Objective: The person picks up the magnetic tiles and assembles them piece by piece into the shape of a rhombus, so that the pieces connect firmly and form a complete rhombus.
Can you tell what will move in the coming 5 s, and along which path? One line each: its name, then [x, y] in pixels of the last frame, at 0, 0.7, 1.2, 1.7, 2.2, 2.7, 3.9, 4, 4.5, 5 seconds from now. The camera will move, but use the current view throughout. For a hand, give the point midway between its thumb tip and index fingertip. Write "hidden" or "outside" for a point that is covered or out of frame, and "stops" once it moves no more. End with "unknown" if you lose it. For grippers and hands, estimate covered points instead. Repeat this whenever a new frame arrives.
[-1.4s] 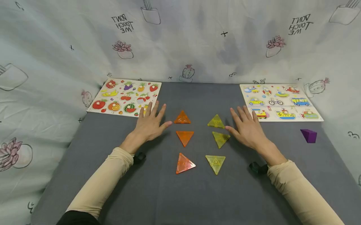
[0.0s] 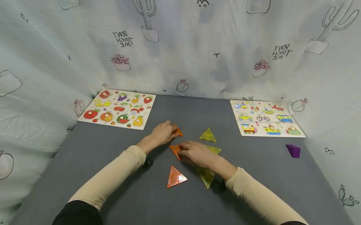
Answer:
orange triangular magnetic tile: [178, 132] [176, 132] [174, 135] [173, 135] [172, 138] [172, 140] [173, 144] [173, 143] [173, 147] [173, 147]
orange triangular magnetic tile: [176, 151] [178, 149] [182, 148] [182, 145] [181, 143] [179, 141] [178, 140] stops
left hand: [175, 133] [170, 135] [170, 136] [169, 137] [167, 138] [167, 140] [170, 144] [170, 144] [172, 135] [174, 138]
right hand: [178, 160] [180, 157] [184, 152] [184, 146] [183, 144] [184, 143] [177, 146] stops

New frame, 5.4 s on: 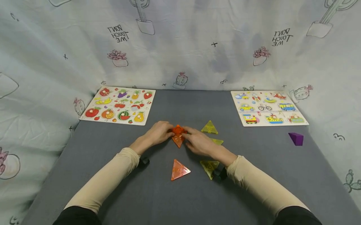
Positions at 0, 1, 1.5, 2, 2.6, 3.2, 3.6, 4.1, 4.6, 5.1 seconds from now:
orange triangular magnetic tile: [179, 170] [177, 170] [177, 171] [180, 164] [187, 146] [186, 141] [184, 139] [183, 138] stops
right hand: [182, 140] [175, 168] [175, 173] [174, 167] [183, 145] [183, 139] [183, 138] [182, 138] [182, 138] [186, 138]

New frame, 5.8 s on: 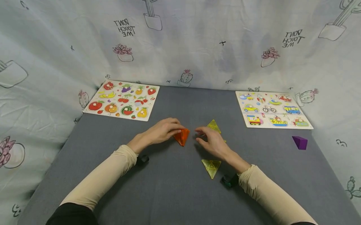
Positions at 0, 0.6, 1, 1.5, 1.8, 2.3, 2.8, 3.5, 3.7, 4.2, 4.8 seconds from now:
orange triangular magnetic tile: [181, 139] [176, 136] [177, 135] [174, 133] [173, 132] stops
orange triangular magnetic tile: [182, 133] [177, 131] [176, 130] [173, 127] [171, 125] hidden hidden [169, 126] stops
orange triangular magnetic tile: [185, 136] [181, 133] [181, 131] [178, 131] [176, 129] stops
yellow triangular magnetic tile: [221, 144] [221, 144] [221, 144] [221, 144] [221, 144] [221, 144] [221, 144] [217, 138] [219, 137] [223, 135] [224, 133]
left hand: [182, 131] [176, 129] [176, 128] [174, 124] [172, 124] [174, 120] [192, 127] [206, 136] [206, 136] [202, 135] [202, 139]
right hand: [194, 136] [195, 136] [196, 137] [196, 137] [197, 136] [199, 136] [208, 134] [212, 142] [213, 142] [220, 138] [221, 137]

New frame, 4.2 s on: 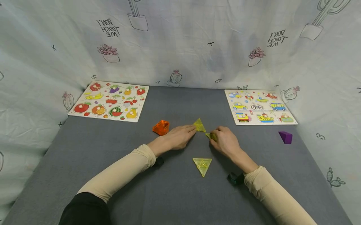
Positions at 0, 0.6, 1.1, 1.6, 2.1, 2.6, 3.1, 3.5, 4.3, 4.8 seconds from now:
yellow triangular magnetic tile: [199, 126] [199, 129] [201, 131] [203, 132] [206, 133] stops
yellow triangular magnetic tile: [212, 136] [213, 133] [219, 129] [215, 129] [212, 130] stops
left hand: [192, 135] [193, 139] [194, 140] [197, 142] [199, 144] unknown
right hand: [210, 137] [212, 135] [217, 128] [215, 126] [212, 128] stops

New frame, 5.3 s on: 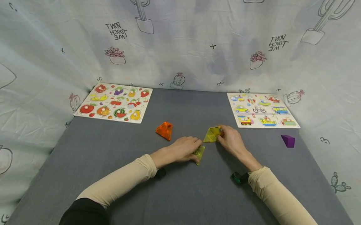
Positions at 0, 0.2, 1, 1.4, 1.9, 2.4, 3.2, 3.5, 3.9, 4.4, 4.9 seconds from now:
yellow triangular magnetic tile: [199, 153] [196, 147] [194, 140] [194, 139] [196, 137] [198, 137] [201, 138] [203, 138] [205, 139] stops
left hand: [198, 156] [196, 149] [192, 138] [192, 136] [194, 134] [196, 134] [197, 132] [198, 132] [202, 135] [204, 136] [206, 136]
right hand: [217, 132] [217, 132] [218, 135] [218, 139] stops

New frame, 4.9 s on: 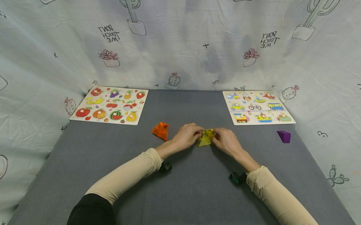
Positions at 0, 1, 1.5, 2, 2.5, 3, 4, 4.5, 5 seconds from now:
left hand: [202, 134] [200, 135] [201, 136] [200, 136] [189, 129] [172, 120] [162, 124] [162, 125] [163, 127]
right hand: [212, 137] [213, 137] [209, 137] [209, 136] [206, 134] stops

